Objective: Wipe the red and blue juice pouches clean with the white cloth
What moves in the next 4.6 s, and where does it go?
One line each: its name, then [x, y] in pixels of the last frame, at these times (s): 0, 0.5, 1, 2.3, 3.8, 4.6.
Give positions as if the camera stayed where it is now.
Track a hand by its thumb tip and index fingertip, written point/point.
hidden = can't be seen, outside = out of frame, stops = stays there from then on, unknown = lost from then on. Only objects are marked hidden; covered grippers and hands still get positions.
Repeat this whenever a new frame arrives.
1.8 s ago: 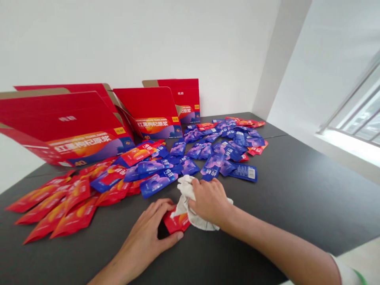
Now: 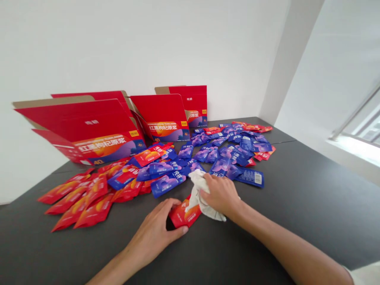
white cloth: [203, 196] [205, 190] [207, 193] [207, 194] [179, 226] [197, 196]
red juice pouch: [186, 213] [123, 161] [117, 175] [114, 168] stops
red juice pouch: [96, 188] hidden hidden hidden [182, 242] [186, 211]
left hand: [183, 226]/[182, 206] [123, 167]/[117, 159] [121, 180]/[113, 173] [98, 182]/[93, 178] [179, 205]/[176, 202] [180, 189]/[179, 190]
right hand: [202, 191]/[204, 181] [206, 183]/[209, 181] [205, 185]/[209, 184] [203, 186]/[208, 184] [183, 217]/[185, 205] [195, 191]/[198, 184]

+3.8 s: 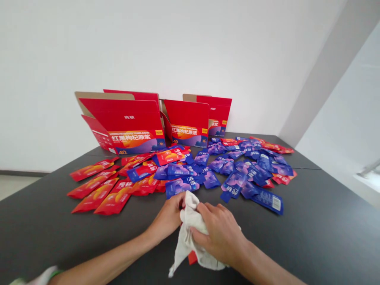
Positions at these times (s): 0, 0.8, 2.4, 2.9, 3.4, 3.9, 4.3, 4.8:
white cloth: [191, 234] [211, 206] [232, 199] [223, 204] [219, 203] [221, 202] [222, 201] [202, 213]
red juice pouch: [192, 252] [199, 220] [175, 182] [148, 178] [120, 174] stops
blue juice pouch: [222, 165] [222, 165] [222, 165] [222, 165] [222, 165] [215, 150] [191, 211] [189, 210]
left hand: [193, 211]/[190, 207] [196, 195]/[193, 196] [168, 176]/[163, 178] unknown
right hand: [197, 226]/[199, 213] [210, 200]/[213, 193] [231, 187]/[235, 185] [222, 195]/[226, 192] [222, 196]/[225, 192] [223, 195]/[226, 192] [223, 193]/[227, 191] [204, 206]/[208, 202]

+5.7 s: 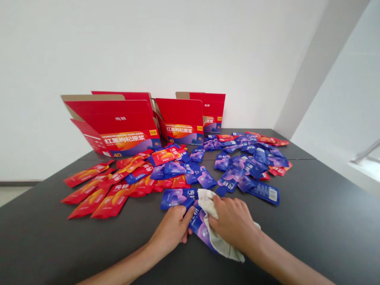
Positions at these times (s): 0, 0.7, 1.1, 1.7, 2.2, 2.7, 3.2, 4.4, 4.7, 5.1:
white cloth: [215, 224] [206, 220] [202, 216] [203, 216] [206, 213] [210, 212] [198, 222] [210, 208] [216, 204] [202, 218]
blue juice pouch: [201, 224] [197, 226] [192, 218] [194, 218] [196, 215] [195, 209] hidden [200, 214] [202, 212] [190, 217]
left hand: [197, 208]/[191, 229] [195, 206]/[192, 225] [196, 206]/[192, 225] [198, 205]/[191, 224] [199, 206]/[192, 223] [188, 200]/[185, 206] [196, 219]/[196, 218] [198, 220]/[195, 225] [197, 221]/[194, 226] [197, 221]/[197, 224]
right hand: [209, 217]/[210, 205] [206, 210]/[206, 200] [203, 208]/[205, 199] [206, 209]/[208, 198] [205, 211]/[208, 198] [208, 209]/[210, 198] [202, 218]/[204, 205] [207, 210]/[209, 197] [210, 208]/[212, 195] [206, 213]/[207, 199]

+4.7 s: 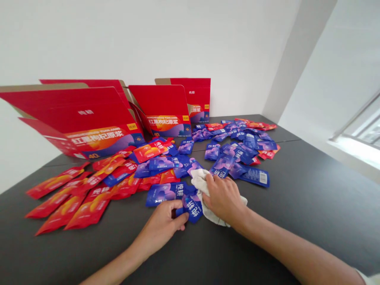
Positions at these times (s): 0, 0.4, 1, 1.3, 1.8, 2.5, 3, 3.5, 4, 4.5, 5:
white cloth: [207, 196] [193, 212] [204, 192] [202, 191] [196, 210] [198, 206] [217, 191] [213, 197] stops
blue juice pouch: [194, 206] [181, 214] [194, 206] [193, 205] [183, 215] [187, 213] [190, 196] [94, 171] [80, 171] stops
left hand: [189, 216]/[186, 222] [189, 216]/[189, 219] [191, 215]/[189, 221] [191, 215]/[188, 222] [190, 216]/[190, 221] [190, 216]/[189, 222] [177, 200]/[175, 203] [93, 177]/[82, 183] [166, 163]/[166, 150] [154, 152]/[152, 144] [153, 159]/[153, 153]
right hand: [201, 201]/[203, 188] [197, 206]/[198, 193] [200, 197]/[202, 186] [199, 199]/[201, 187] [198, 207]/[198, 193] [200, 205]/[200, 192] [212, 182]/[216, 176] [208, 186]/[212, 181] stops

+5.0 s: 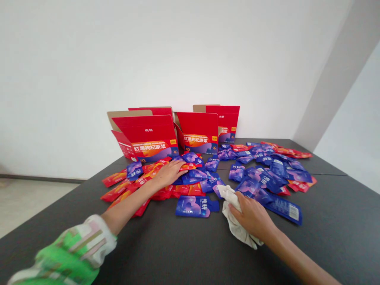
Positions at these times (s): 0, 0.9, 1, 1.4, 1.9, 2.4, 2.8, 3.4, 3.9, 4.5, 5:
white cloth: [235, 215] [235, 215] [236, 215] [235, 212] [225, 222] [220, 223] [227, 218] [219, 207] [216, 199] [216, 204] [223, 200]
blue juice pouch: [195, 176] [187, 171] [186, 171] [195, 206] [212, 212] [208, 217] [217, 220] [213, 214] hidden hidden [207, 203]
red juice pouch: [186, 167] [176, 161] stops
left hand: [187, 170]/[187, 164] [189, 175]/[186, 167] [188, 173]/[184, 164] [199, 193]/[196, 184] [213, 214]/[209, 234] [213, 215]/[210, 223] [214, 214]/[209, 224] [212, 206]/[205, 214] [209, 196]/[206, 197] [210, 196]/[206, 199] [208, 198]/[206, 202]
right hand: [232, 205]/[234, 200] [232, 205]/[235, 201] [232, 204]/[235, 201] [232, 201]/[235, 200] [223, 216]/[227, 209] [223, 219]/[224, 206] [226, 213]/[229, 204] [221, 204]/[224, 197] [213, 194]/[218, 188] [216, 197]/[220, 189] [220, 196]/[224, 192]

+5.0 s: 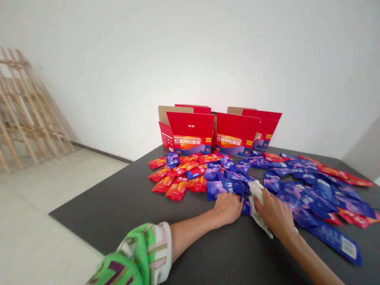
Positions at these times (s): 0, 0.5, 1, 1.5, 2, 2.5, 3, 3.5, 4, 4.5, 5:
white cloth: [258, 207] [251, 215] [261, 206] [273, 206] [267, 210] [264, 211] [267, 209] [267, 208] [267, 207] [259, 238] [269, 243]
blue juice pouch: [246, 207] [247, 207] [249, 208] [240, 191] [195, 161] [196, 175] stops
red juice pouch: [209, 158] [209, 158] [209, 158] [209, 158] [209, 158] [214, 158] [230, 150] [245, 208] [245, 220] [243, 231] [247, 236]
left hand: [244, 201]/[238, 205] [243, 203]/[239, 205] [246, 204]/[239, 204] [234, 180]/[228, 194] [190, 157]/[186, 154] [216, 160]/[215, 155] [239, 162]/[225, 146] [264, 199]/[255, 193] [245, 203]/[239, 203] [248, 224]/[238, 233] [246, 228]/[241, 224]
right hand: [255, 203]/[259, 200] [252, 205]/[253, 199] [259, 202]/[263, 199] [273, 196]/[278, 198] [267, 201]/[270, 202] [264, 202]/[268, 202] [267, 200]/[271, 202] [267, 201]/[271, 201] [266, 198]/[266, 196] [256, 225]/[261, 217] [268, 230]/[265, 220]

